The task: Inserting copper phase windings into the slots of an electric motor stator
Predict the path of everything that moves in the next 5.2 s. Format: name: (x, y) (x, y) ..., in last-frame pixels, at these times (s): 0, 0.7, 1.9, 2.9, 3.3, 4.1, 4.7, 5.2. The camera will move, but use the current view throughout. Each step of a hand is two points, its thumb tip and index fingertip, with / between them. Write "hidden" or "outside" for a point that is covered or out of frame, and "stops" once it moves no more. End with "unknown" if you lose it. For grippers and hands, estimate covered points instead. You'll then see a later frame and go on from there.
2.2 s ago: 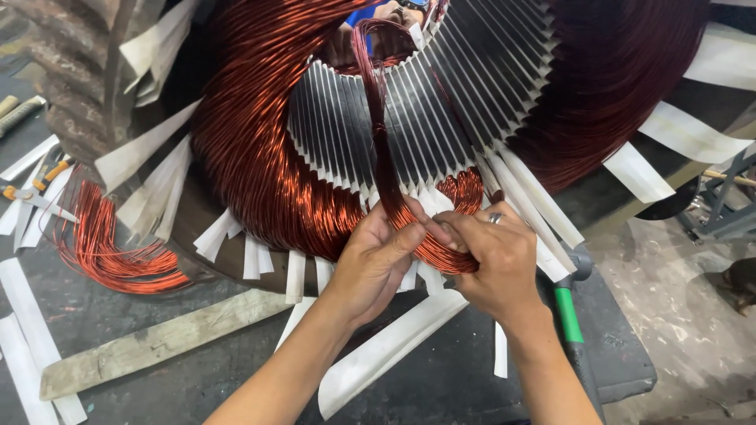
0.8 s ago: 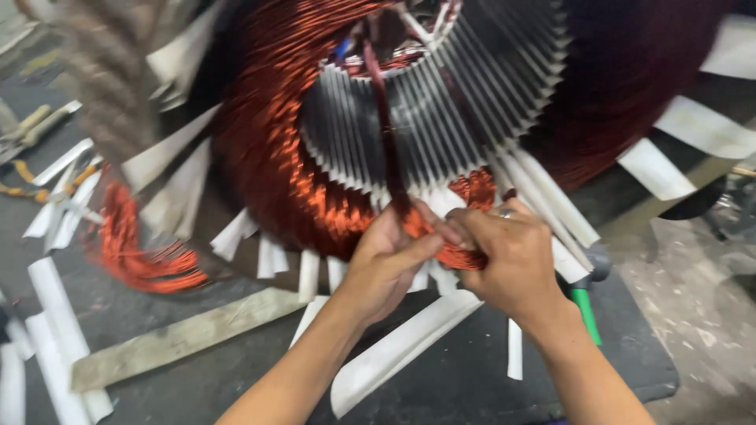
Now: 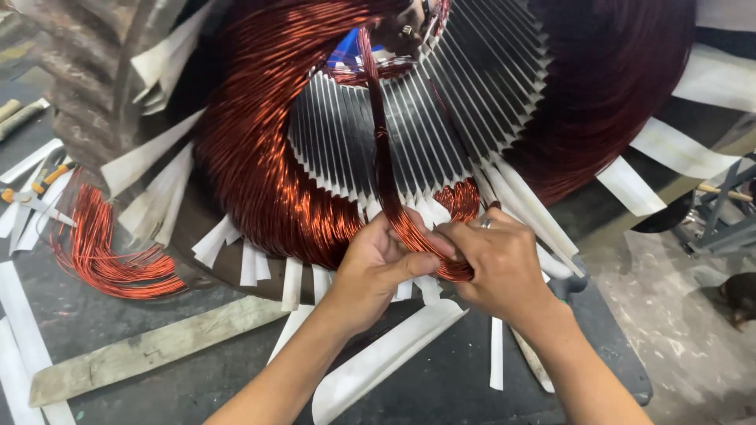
right hand: (448, 245)/(441, 242) (448, 243)/(441, 241) (448, 239)/(438, 235) (441, 243)/(438, 236) (434, 253)/(437, 237) (437, 245)/(443, 241) stops

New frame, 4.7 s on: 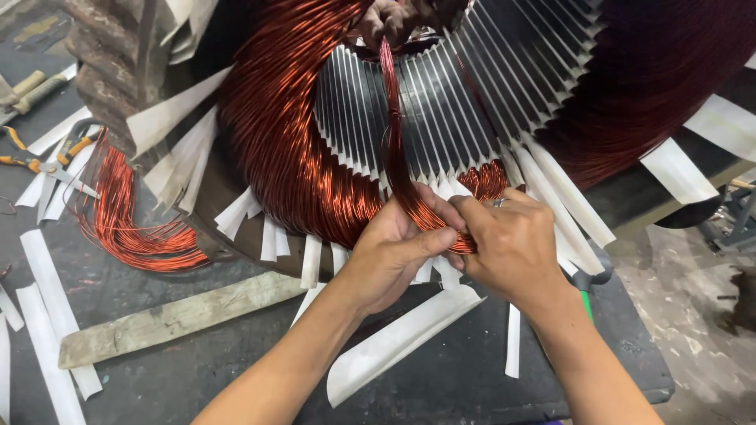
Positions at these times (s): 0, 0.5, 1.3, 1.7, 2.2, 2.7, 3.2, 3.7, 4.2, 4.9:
left hand: (455, 236)/(441, 204) (451, 242)/(440, 210) (458, 239)/(456, 207) (454, 240)/(443, 212) (453, 232)/(451, 208) (456, 243)/(457, 215) (452, 247)/(453, 221) (455, 248)/(461, 225) (447, 240)/(448, 217) (430, 212)/(444, 196)
right hand: (464, 221)/(461, 226) (460, 224)/(465, 230) (475, 238)/(469, 223) (467, 236)/(465, 220) (477, 234)/(466, 219) (482, 245)/(470, 233) (475, 241)/(469, 234) (489, 245)/(477, 235) (472, 240)/(465, 224) (467, 222)/(461, 210)

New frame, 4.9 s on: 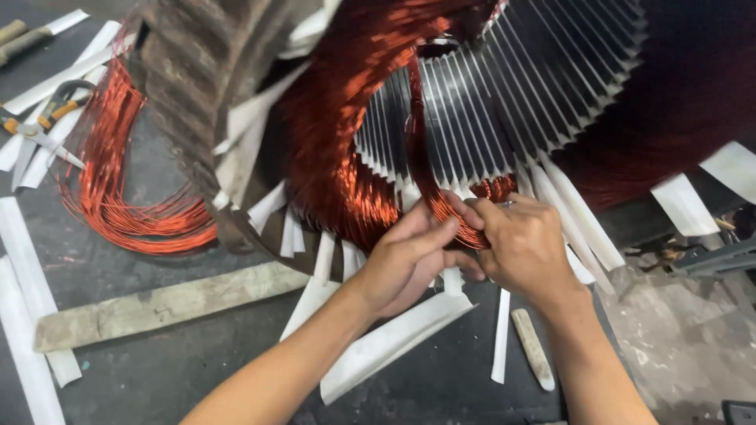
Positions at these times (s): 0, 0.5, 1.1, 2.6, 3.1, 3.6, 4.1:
right hand: (482, 235)/(478, 223) (492, 246)/(473, 228) (493, 237)/(481, 226) (494, 237)/(476, 218) (490, 235)/(473, 219) (486, 231)/(477, 222) (484, 232)/(479, 225)

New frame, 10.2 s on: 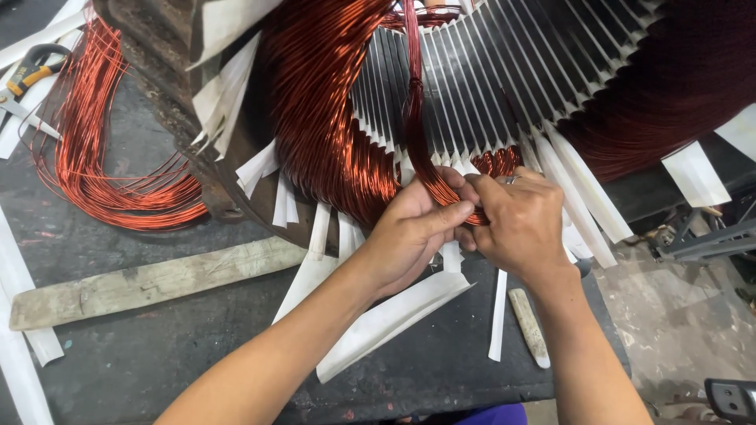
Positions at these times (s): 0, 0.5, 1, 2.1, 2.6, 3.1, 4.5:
right hand: (480, 206)/(477, 204) (483, 205)/(474, 203) (478, 201)/(469, 198) (476, 197)/(469, 196) (476, 198)/(468, 194) (476, 196)/(465, 192) (473, 194)/(465, 187)

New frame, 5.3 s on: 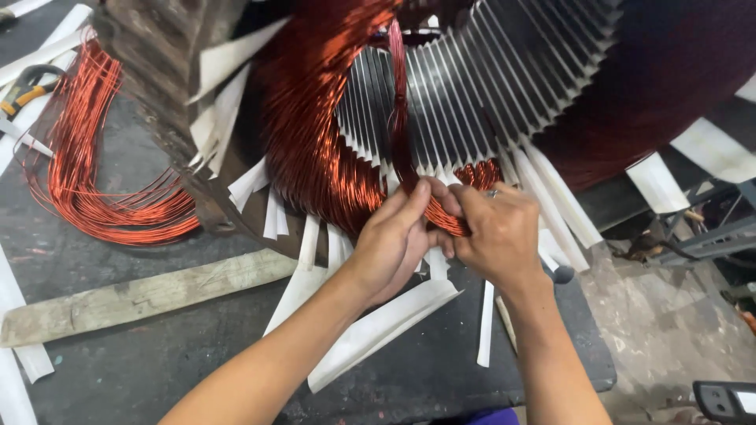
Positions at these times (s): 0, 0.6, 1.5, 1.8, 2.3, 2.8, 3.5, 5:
left hand: (424, 182)/(446, 192) (441, 204)/(454, 207) (443, 210)/(449, 194) (443, 212)/(449, 198) (452, 232)/(452, 205) (442, 214)/(441, 182) (445, 226)/(446, 198) (440, 218)/(442, 195)
right hand: (456, 208)/(451, 201) (450, 234)/(457, 219) (445, 245)/(456, 211) (460, 225)/(458, 216) (463, 235)/(461, 223) (447, 218)/(454, 202) (458, 223)/(459, 217) (456, 210)/(448, 208)

